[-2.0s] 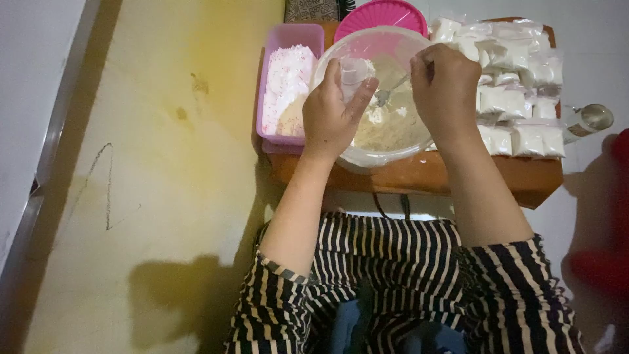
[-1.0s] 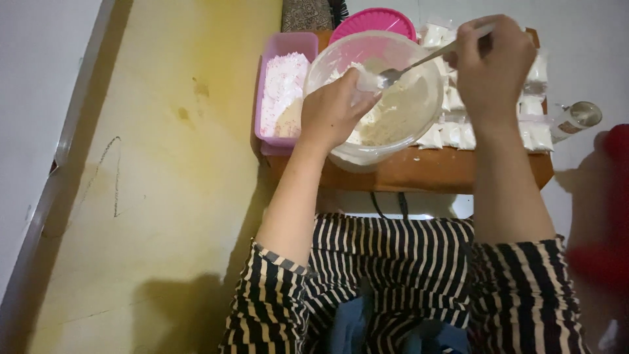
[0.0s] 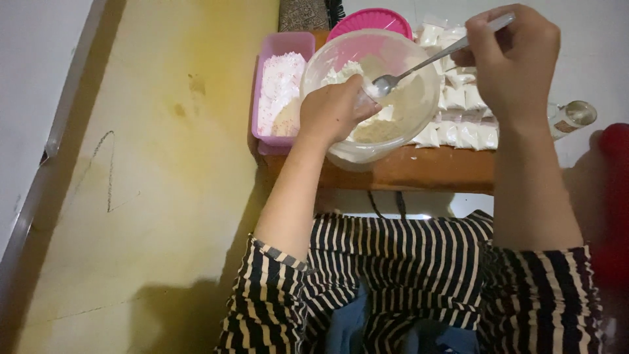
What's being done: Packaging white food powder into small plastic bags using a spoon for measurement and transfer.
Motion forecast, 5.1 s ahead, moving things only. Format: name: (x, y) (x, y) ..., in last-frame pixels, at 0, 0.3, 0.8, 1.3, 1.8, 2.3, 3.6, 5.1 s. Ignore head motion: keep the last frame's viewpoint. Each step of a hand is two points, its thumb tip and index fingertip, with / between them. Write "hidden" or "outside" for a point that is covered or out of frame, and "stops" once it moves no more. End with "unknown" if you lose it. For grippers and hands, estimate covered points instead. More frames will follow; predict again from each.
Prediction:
metal spoon: (440, 54) (409, 69) (410, 69) (439, 38) (388, 72) (381, 77) (378, 84) (386, 78)
small clear plastic bag: (368, 93) (363, 97) (361, 87) (362, 82) (360, 82) (360, 85) (358, 86) (341, 74)
left hand: (375, 107)/(353, 96) (383, 105)/(356, 96) (382, 89)/(354, 91) (377, 87)/(351, 81) (376, 85)/(348, 95) (379, 86)/(348, 92) (376, 84)/(350, 96) (361, 76)/(344, 56)
right hand: (476, 21)/(474, 25) (425, 51)/(431, 46) (420, 60)/(428, 57) (475, 13)/(474, 17) (394, 61)/(394, 61) (387, 67)/(386, 66) (384, 76)/(382, 76) (395, 62)/(397, 64)

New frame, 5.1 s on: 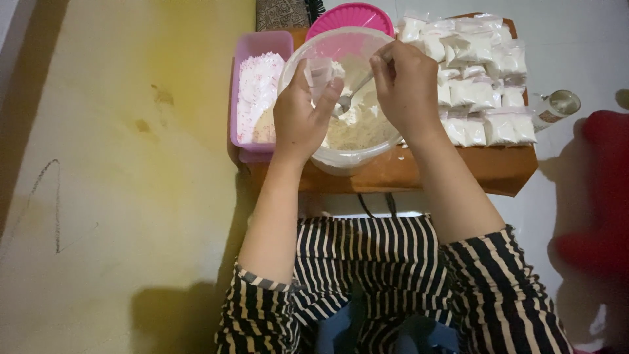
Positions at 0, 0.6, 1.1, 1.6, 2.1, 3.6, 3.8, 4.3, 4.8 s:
metal spoon: (367, 80) (369, 76) (383, 63) (422, 47) (427, 49) (358, 77) (359, 82) (357, 76) (353, 85)
small clear plastic bag: (318, 79) (308, 77) (321, 74) (346, 88) (345, 94) (326, 77) (324, 74) stops
left hand: (338, 81)/(320, 58) (329, 80)/(318, 54) (340, 76)/(317, 52) (365, 99)/(336, 81) (361, 102)/(333, 97) (341, 77)/(325, 61) (341, 76)/(319, 74) (344, 75)/(319, 64) (344, 76)/(314, 56)
right hand: (376, 62)/(378, 65) (380, 58)/(381, 60) (405, 37)/(404, 39) (463, 14)/(460, 22) (468, 12)/(468, 11) (370, 55)/(370, 58) (371, 61)/(371, 67) (366, 63)/(367, 64) (359, 73)/(360, 74)

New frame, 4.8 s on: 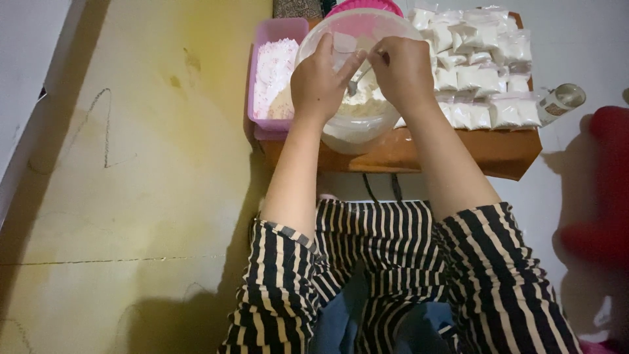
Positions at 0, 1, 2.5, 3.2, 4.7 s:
metal spoon: (368, 68) (382, 50) (416, 31) (399, 30) (393, 41)
small clear plastic bag: (343, 51) (344, 55) (354, 67) (351, 61) (349, 62)
left hand: (361, 53)/(334, 39) (362, 56)/(333, 37) (368, 76)/(346, 70) (365, 64)/(343, 67) (365, 66)/(344, 45)
right hand: (374, 56)/(375, 58) (392, 36)/(393, 40) (445, 3)/(443, 3) (416, 18)/(419, 15) (412, 29)/(413, 27)

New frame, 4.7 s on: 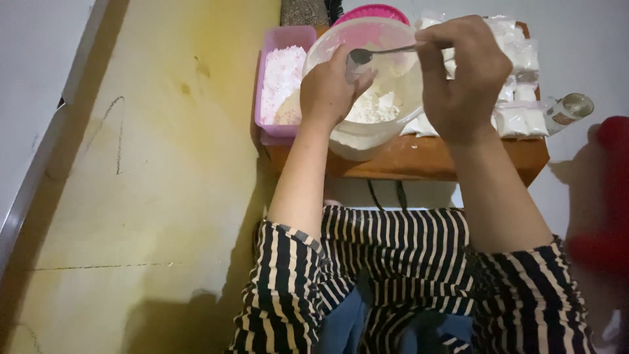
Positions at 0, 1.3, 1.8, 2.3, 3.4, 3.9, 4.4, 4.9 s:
metal spoon: (403, 49) (376, 60) (381, 53) (432, 44) (439, 29) (402, 43) (391, 51) (395, 55)
small clear plastic bag: (357, 69) (336, 54) (338, 55) (347, 60) (361, 68) (357, 77) (343, 61) (348, 60)
left hand: (372, 73)/(352, 52) (354, 52)/(332, 34) (354, 53)/(331, 33) (360, 61)/(341, 41) (368, 79)/(351, 47) (373, 84)/(355, 47) (360, 64)/(335, 40) (366, 66)/(338, 41)
right hand: (421, 37)/(423, 36) (385, 44)/(384, 48) (396, 39)/(396, 39) (464, 22)/(461, 28) outside/(484, 3) (430, 13)/(430, 11) (418, 40)/(424, 42) (418, 44)/(423, 49)

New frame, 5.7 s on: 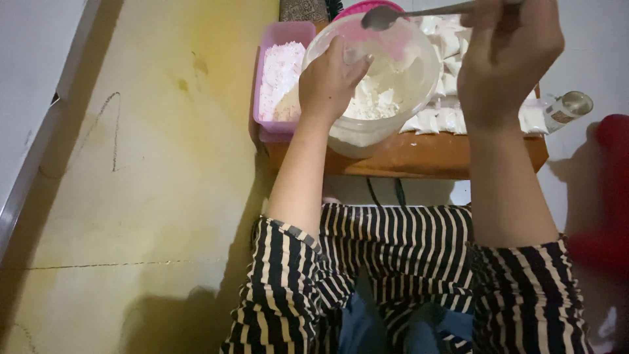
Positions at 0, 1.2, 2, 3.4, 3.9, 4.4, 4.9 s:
metal spoon: (438, 11) (370, 73) (412, 49) (403, 42) (423, 30) (371, 60) (372, 63)
small clear plastic bag: (354, 56) (344, 48) (343, 47) (362, 66) (354, 56) (348, 53) (343, 48)
left hand: (370, 59)/(346, 52) (361, 50)/(337, 35) (361, 46)/(345, 44) (379, 72)/(358, 67) (365, 54)/(350, 64) (371, 56)/(339, 46) (358, 50)/(342, 45)
right hand: outside (380, 58)/(381, 59) (442, 24)/(444, 27) (426, 24)/(429, 18) outside/(450, 11) (379, 46)/(379, 48) (384, 46)/(387, 51)

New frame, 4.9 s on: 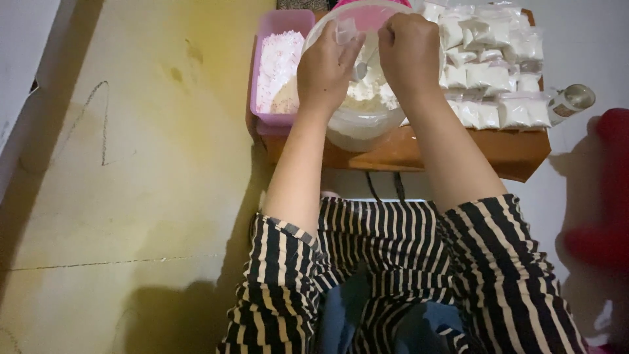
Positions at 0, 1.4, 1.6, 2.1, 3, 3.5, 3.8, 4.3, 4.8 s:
metal spoon: (374, 51) (378, 42) (378, 41) (386, 40) (452, 8) (412, 21) (424, 6) (399, 36) (377, 61)
small clear plastic bag: (345, 34) (341, 34) (341, 35) (343, 35) (365, 55) (361, 55) (360, 49) (351, 37) (340, 31)
left hand: (361, 36)/(344, 31) (363, 36)/(344, 17) (362, 36)/(342, 23) (364, 36)/(343, 27) (379, 68)/(360, 46) (382, 60)/(359, 55) (373, 58)/(357, 46) (358, 43)/(349, 33) (348, 32)/(347, 17)
right hand: (388, 33)/(390, 38) (393, 27)/(392, 26) (391, 29)/(389, 29) (403, 22)/(402, 23) outside outside outside (422, 7)/(420, 14) (396, 36)/(395, 41)

